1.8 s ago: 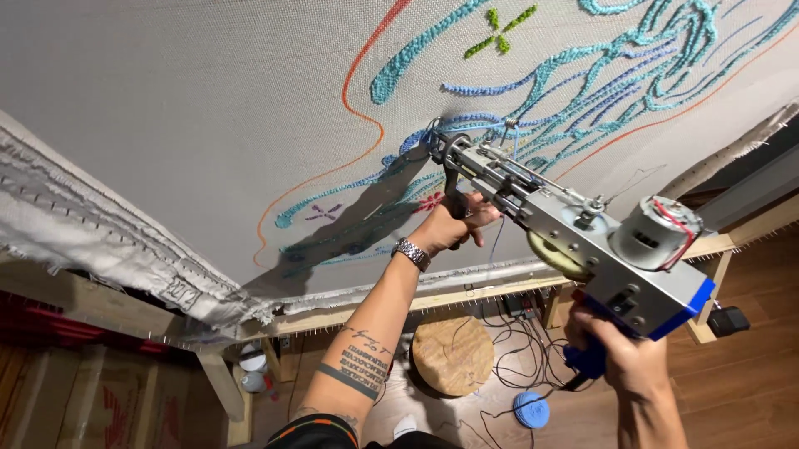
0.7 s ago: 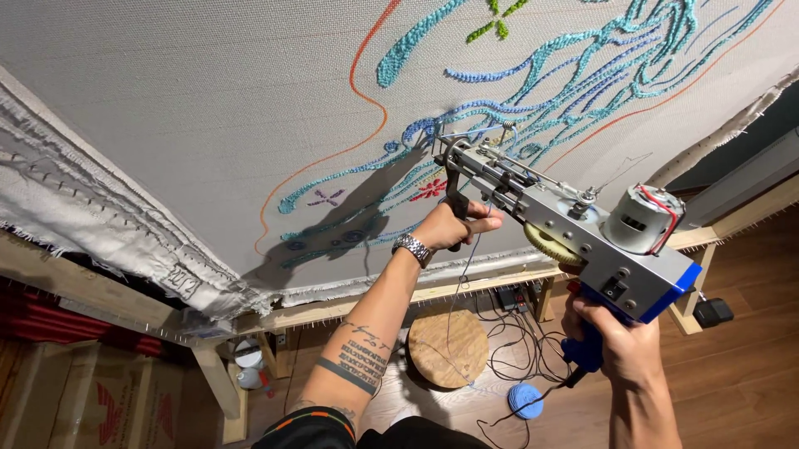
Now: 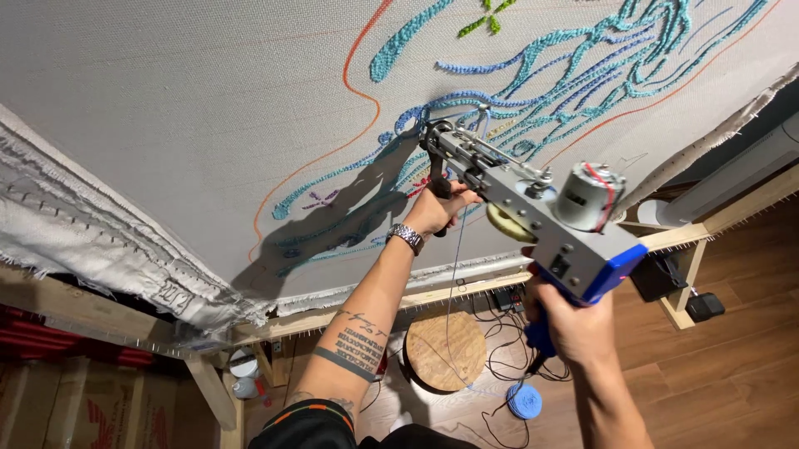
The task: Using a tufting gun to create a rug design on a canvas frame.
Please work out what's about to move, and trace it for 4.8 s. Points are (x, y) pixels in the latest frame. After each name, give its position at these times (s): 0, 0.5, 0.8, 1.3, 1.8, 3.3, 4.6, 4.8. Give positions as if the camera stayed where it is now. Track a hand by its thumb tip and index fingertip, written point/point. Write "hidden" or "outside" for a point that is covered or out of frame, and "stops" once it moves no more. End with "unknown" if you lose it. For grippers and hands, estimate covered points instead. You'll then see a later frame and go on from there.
silver and blue tufting gun: (539, 218) (512, 209) (547, 220) (609, 244) (608, 244) (536, 216) (557, 238) (557, 238)
left hand: (475, 196)/(471, 191) (456, 183)/(450, 185) (466, 199)/(460, 184) (504, 228)/(504, 227) (497, 232)/(496, 232) (468, 195)/(461, 187) (480, 215)/(465, 201) (479, 215)/(465, 201)
right hand: (535, 284)/(543, 274) (504, 272)/(508, 257) (546, 286)/(554, 273) (614, 314)/(609, 305) (611, 316)/(607, 303) (527, 284)/(532, 284) (546, 306)/(555, 311) (548, 307)/(559, 312)

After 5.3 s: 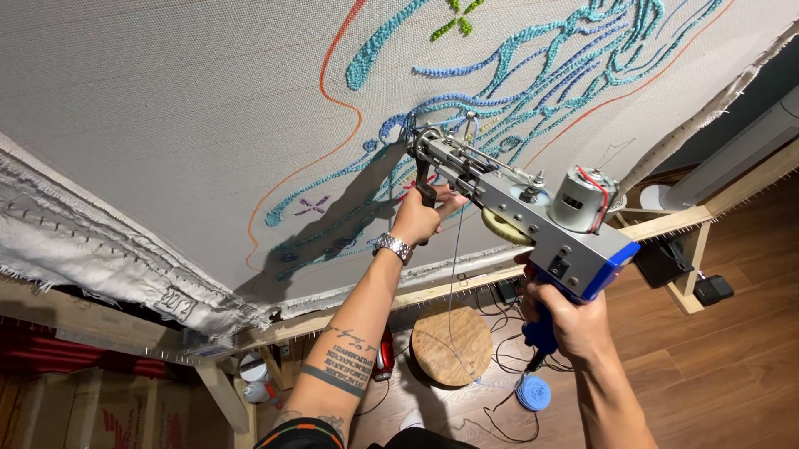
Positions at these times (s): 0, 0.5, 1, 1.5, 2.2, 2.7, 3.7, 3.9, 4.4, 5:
silver and blue tufting gun: (531, 218) (489, 208) (484, 205) (493, 204) (575, 226) (600, 243) (576, 235) (574, 233) (544, 214) (514, 212)
left hand: (462, 200)/(453, 188) (435, 180)/(431, 174) (433, 171)/(427, 170) (438, 168)/(433, 171) (478, 211)/(481, 202) (504, 207)/(507, 217) (493, 217)/(492, 222) (491, 215)/(489, 216) (475, 192)/(471, 190) (458, 183)/(452, 195)
right hand: (526, 288)/(534, 289) (491, 269)/(502, 256) (488, 268)/(499, 248) (497, 273)/(505, 258) (579, 292)/(582, 276) (604, 311)/(593, 291) (577, 302)/(574, 279) (576, 299)/(572, 281) (535, 277)/(537, 272) (510, 277)/(515, 275)

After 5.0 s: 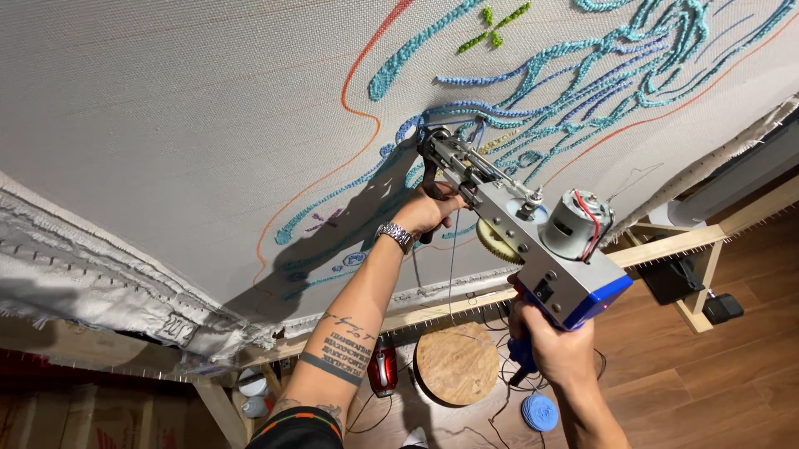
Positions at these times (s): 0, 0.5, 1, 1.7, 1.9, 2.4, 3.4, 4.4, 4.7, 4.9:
silver and blue tufting gun: (528, 236) (569, 256) (590, 260) (561, 245) (536, 243) (524, 241) (579, 245) (669, 303) (675, 304) (663, 302)
left hand: (468, 201)/(461, 213) (486, 218)/(477, 218) (480, 247)/(485, 217) (481, 209)/(469, 203) (467, 205)/(456, 199) (463, 198)/(461, 202) (496, 214)/(500, 215) (548, 261)/(549, 263) (544, 269)/(541, 271) (540, 267)/(548, 269)
right hand: (524, 306)/(529, 304) (574, 328)/(582, 313) (592, 331)/(594, 317) (562, 315)/(559, 290) (543, 313)/(549, 291) (524, 309)/(528, 309) (589, 325)/(586, 289) (679, 390)/(643, 339) (685, 395)/(646, 341) (674, 390)/(635, 339)

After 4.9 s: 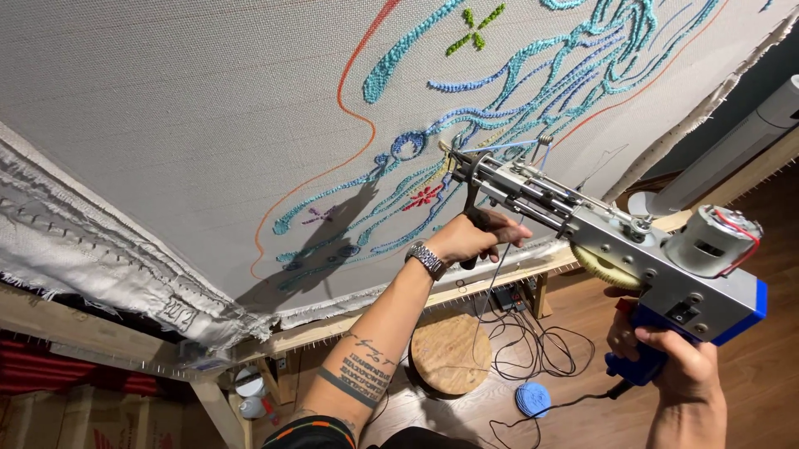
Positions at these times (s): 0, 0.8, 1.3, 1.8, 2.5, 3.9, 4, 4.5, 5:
silver and blue tufting gun: (630, 256) (607, 252) (612, 253) (614, 255) (618, 255) (611, 256) (603, 253) (587, 241) (573, 233)
left hand: (522, 234)/(529, 237) (502, 229)/(516, 229) (503, 232)/(515, 239) (501, 243)/(517, 240) (497, 245)/(513, 256) (499, 246)/(504, 248) (509, 230)/(500, 237) (500, 215)/(487, 231) (493, 207)/(483, 217)
right hand: (643, 331)/(609, 292) (611, 311)/(587, 290) (618, 312)/(610, 292) (621, 314)/(598, 290) (624, 313)/(606, 309) (619, 321)/(598, 298) (611, 318)/(594, 302) (593, 309)/(582, 298) (576, 299)/(569, 287)

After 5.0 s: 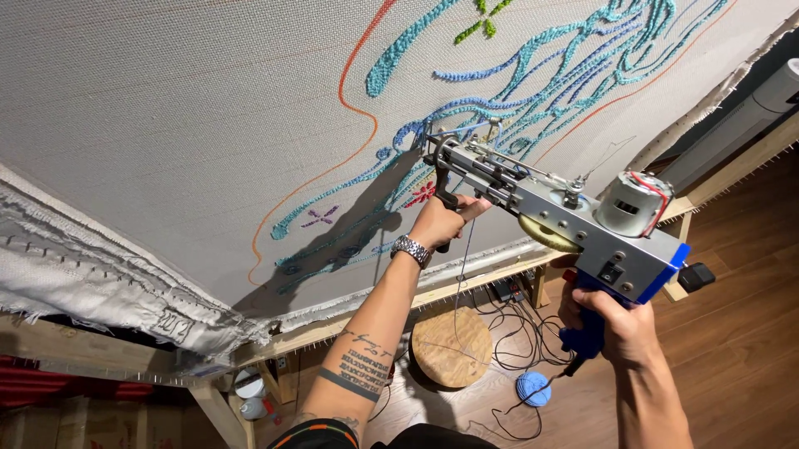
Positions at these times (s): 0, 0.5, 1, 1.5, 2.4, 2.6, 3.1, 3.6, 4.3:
silver and blue tufting gun: (571, 226) (512, 215) (510, 214) (508, 214) (602, 241) (607, 241) (594, 238) (590, 237) (580, 232)
left hand: (488, 201)/(478, 211) (450, 183)/(438, 191) (451, 187)/(409, 184) (445, 185)/(405, 179) (500, 209)/(510, 215) (503, 216)/(511, 220) (492, 217)/(504, 221) (485, 223)/(493, 230) (483, 221)/(486, 227)
right hand: (576, 293)/(567, 281) (517, 280)/(521, 271) (513, 277)/(517, 274) (515, 280)/(521, 273) (610, 315)/(592, 293) (616, 318)/(591, 281) (607, 312)/(581, 283) (601, 311)/(578, 284) (592, 310)/(570, 280)

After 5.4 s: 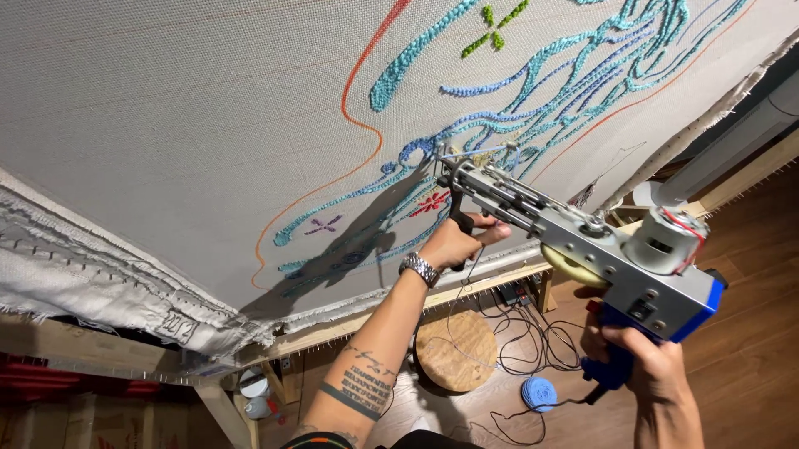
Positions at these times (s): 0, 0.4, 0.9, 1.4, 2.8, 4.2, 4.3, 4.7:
silver and blue tufting gun: (598, 256) (591, 255) (584, 242) (545, 230) (506, 225) (601, 244) (608, 250) (651, 265)
left hand: (509, 230)/(502, 225) (503, 229)/(494, 224) (498, 219)/(492, 212) (476, 202)/(469, 201) (447, 183)/(428, 199) (504, 222)/(503, 228) (510, 226)/(511, 231) (494, 212)/(489, 196)
right hand: (608, 331)/(581, 295) (600, 332)/(576, 304) (591, 321)/(568, 290) (541, 308)/(542, 296) (508, 294)/(512, 289) (608, 320)/(605, 305) (615, 326)/(614, 306) (648, 344)/(632, 308)

